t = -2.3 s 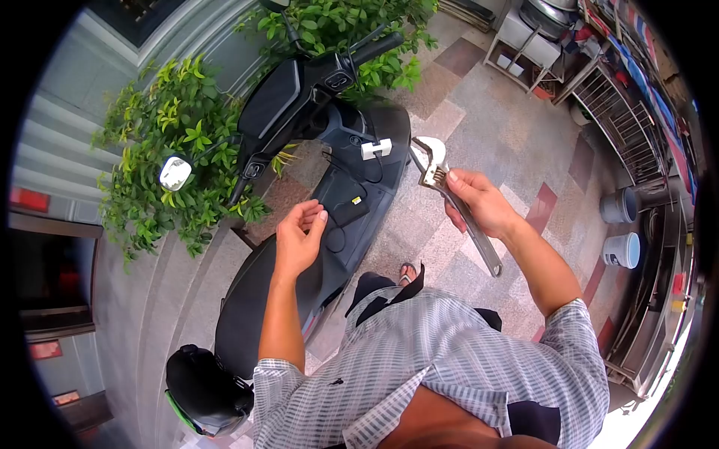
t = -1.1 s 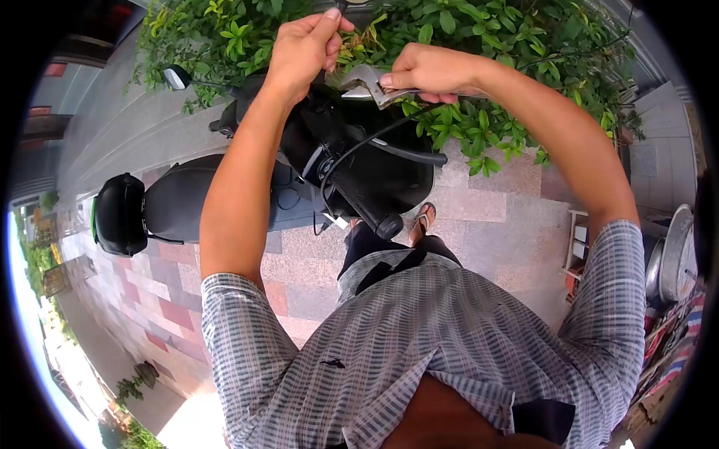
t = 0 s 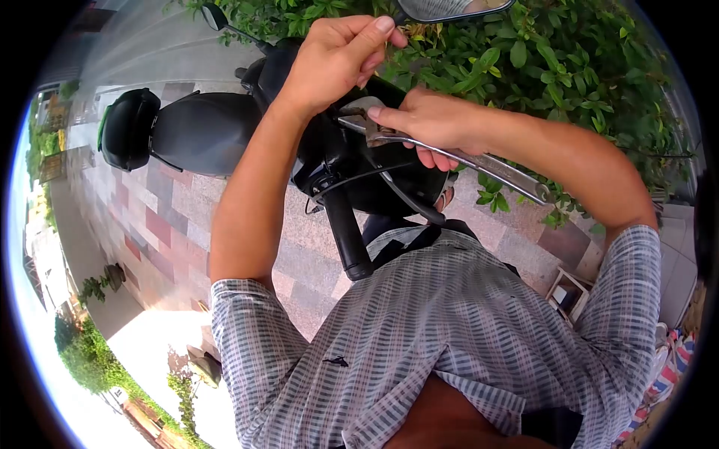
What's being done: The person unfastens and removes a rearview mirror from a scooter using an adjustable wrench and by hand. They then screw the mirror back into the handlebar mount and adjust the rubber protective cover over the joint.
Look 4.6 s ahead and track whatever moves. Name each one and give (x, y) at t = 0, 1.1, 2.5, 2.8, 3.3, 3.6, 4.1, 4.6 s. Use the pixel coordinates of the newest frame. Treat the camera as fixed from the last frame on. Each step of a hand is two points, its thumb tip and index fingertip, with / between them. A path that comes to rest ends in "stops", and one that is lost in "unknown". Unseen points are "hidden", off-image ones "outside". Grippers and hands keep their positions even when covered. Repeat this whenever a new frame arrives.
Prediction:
silver adjustable wrench: (433, 146) (428, 141) (443, 154) (475, 166) (444, 139) (437, 121) (448, 132) (464, 147)
black rearview mirror with stem: (449, 7) outside (303, 6) (323, 2) (387, 20) (398, 12) (349, 36) (388, 83)
left hand: (388, 22)/(399, 45) (395, 26)/(403, 49) (402, 22)/(409, 50) (405, 25)/(410, 50) (368, 26)/(381, 51) (374, 27)/(386, 52) (367, 36)/(352, 84) (329, 74)/(351, 84)
right hand: (375, 116)/(409, 146) (372, 120)/(415, 144) (409, 138)/(421, 155) (447, 146)/(440, 156) (416, 124)/(406, 129) (405, 110)/(391, 109) (421, 123)/(411, 126) (436, 134)/(422, 120)

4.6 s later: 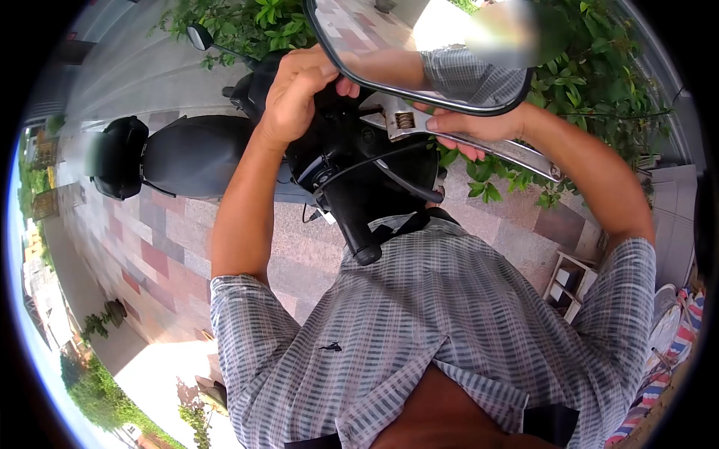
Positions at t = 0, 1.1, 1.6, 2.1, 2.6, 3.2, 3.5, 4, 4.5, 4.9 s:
silver adjustable wrench: (458, 136) (425, 129) (408, 111) (415, 133) (439, 137) (403, 99) (407, 102) (434, 105) (449, 117) (460, 129)
black rearview mirror with stem: (418, 54) (158, 139) (155, 153) (157, 162) (169, 163) (158, 138) (160, 125) (141, 115) (221, 21) (199, 41)
left hand: (330, 74)/(350, 83) (264, 68)/(260, 107) (263, 76)/(261, 115) (274, 69)/(274, 111) (288, 64)/(284, 106) (279, 57)/(272, 99) (275, 49)/(276, 90) (200, 75)/(219, 83) (256, 39)/(259, 46) (218, 45)/(236, 42)
right hand: (431, 126)/(415, 116) (392, 113)/(377, 116) (380, 106)/(363, 112) (367, 117)/(368, 131) (397, 114)/(383, 123) (374, 90)/(389, 103) (384, 94)/(398, 106) (424, 97)/(430, 111) (442, 107)/(450, 124) (451, 119)/(450, 134)

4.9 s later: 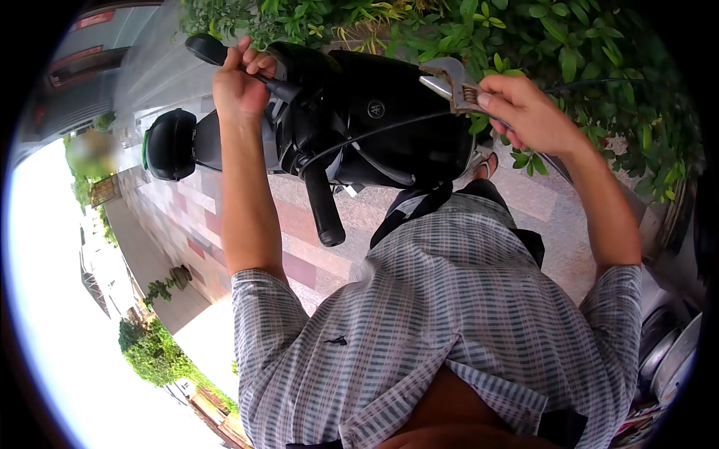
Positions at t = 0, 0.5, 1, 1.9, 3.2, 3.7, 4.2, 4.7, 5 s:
silver adjustable wrench: (492, 108) (513, 126) (517, 138) (500, 135) (366, 102) (369, 101) (374, 96) stops
black rearview mirror with stem: (209, 49) (221, 56) (237, 10) (201, 59) (184, 107) (176, 129) (177, 122) (173, 141) (172, 148)
left hand: (229, 47)/(247, 41) (268, 77)/(274, 47) (260, 29)/(271, 29) (222, 68)/(232, 72) (199, 102)/(236, 109) (198, 122)/(238, 115) (166, 143)/(194, 84) (172, 145)/(190, 102) (169, 148)/(186, 102)
right hand: (480, 97)/(483, 113) (506, 110)/(510, 129) (511, 128)/(514, 144) (485, 151)/(498, 142) (360, 117)/(364, 108) (357, 118)/(365, 112) (356, 115)/(367, 108) (354, 116)/(367, 110) (359, 110)/(367, 103)

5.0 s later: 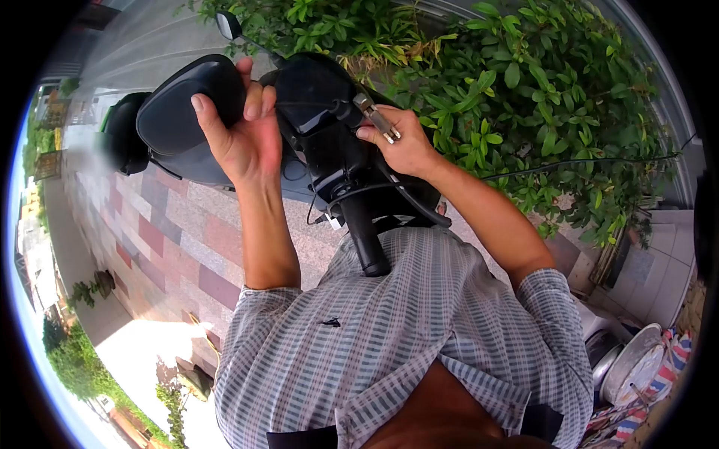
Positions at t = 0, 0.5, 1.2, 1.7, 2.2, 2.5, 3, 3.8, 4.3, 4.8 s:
silver adjustable wrench: (382, 123) (417, 122) (425, 155) (432, 161) (417, 146) (416, 141) (457, 128) (428, 164) (435, 158) (447, 91)
black rearview mirror with stem: (189, 103) (190, 103) (196, 103) (198, 102) (196, 104) (195, 104) (194, 105) (190, 97) (225, 53) (253, 46)
left hand: (189, 101)/(223, 63) (200, 100)/(227, 61) (230, 93)/(265, 58) (243, 87)/(271, 54) (237, 89)/(270, 54) (232, 94)/(269, 55) (239, 85)/(264, 77) (259, 66)/(265, 81) (286, 48)/(273, 68) (310, 35)/(292, 52)
right hand: (360, 131)/(367, 127) (408, 139)/(413, 116) (401, 163)/(414, 143) (398, 168)/(416, 150) (408, 157)/(411, 117) (417, 149)/(411, 112) (444, 147)/(450, 121) (430, 177)/(433, 157) (430, 170)/(433, 146) (454, 81)/(438, 63)

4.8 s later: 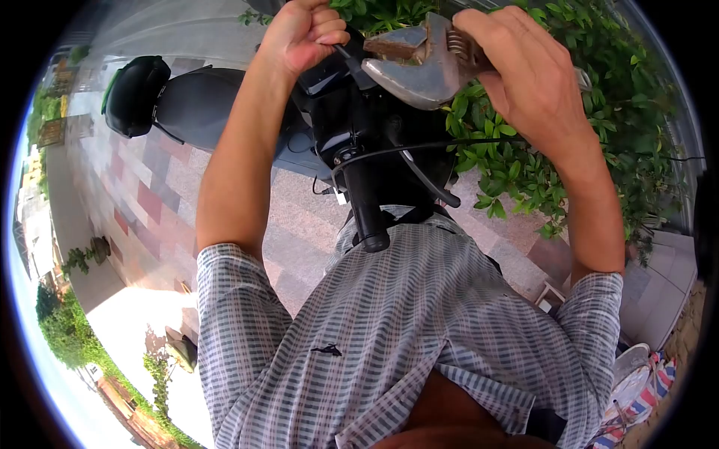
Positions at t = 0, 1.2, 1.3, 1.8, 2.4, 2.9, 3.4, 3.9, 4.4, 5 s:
silver adjustable wrench: (477, 58) (454, 94) (450, 85) (445, 87) (441, 80) (479, 92) (475, 137) (478, 161) (463, 171) (476, 165)
black rearview mirror with stem: (267, 3) (276, 4) (274, 7) (270, 12) hidden hidden outside outside outside outside
left hand: outside/(308, 12) outside/(318, 10) outside/(313, 10) (320, 1)/(306, 12) outside/(307, 12) outside/(317, 9) outside/(303, 15) outside/(300, 12) outside/(289, 13) outside/(329, 11)
right hand: (485, 51)/(472, 25) (460, 100)/(446, 80) (464, 88)/(434, 63) (450, 90)/(447, 80) (449, 79)/(441, 69) (486, 94)/(488, 87) (451, 99)/(454, 139) (439, 118)/(462, 157) (429, 125)/(438, 161) (432, 116)/(449, 149)

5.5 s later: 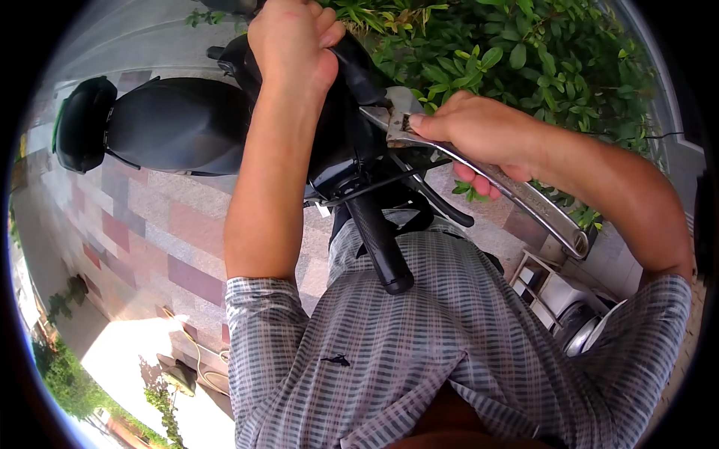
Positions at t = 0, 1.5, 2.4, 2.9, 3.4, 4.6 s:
silver adjustable wrench: (472, 162) (460, 115) (537, 146) (451, 197) (432, 189) (478, 175)
black rearview mirror with stem: (234, 4) hidden outside (172, 4) outside (187, 1)
left hand: outside (325, 11)/(323, 21) outside/(243, 3) (185, 2)/(193, 36) outside/(212, 38) (216, 41)/(232, 39)
right hand: (415, 121)/(441, 159) (426, 106)/(453, 124) (529, 126)/(523, 151) (435, 216)/(457, 200) (400, 221)/(435, 194) (458, 186)/(476, 177)

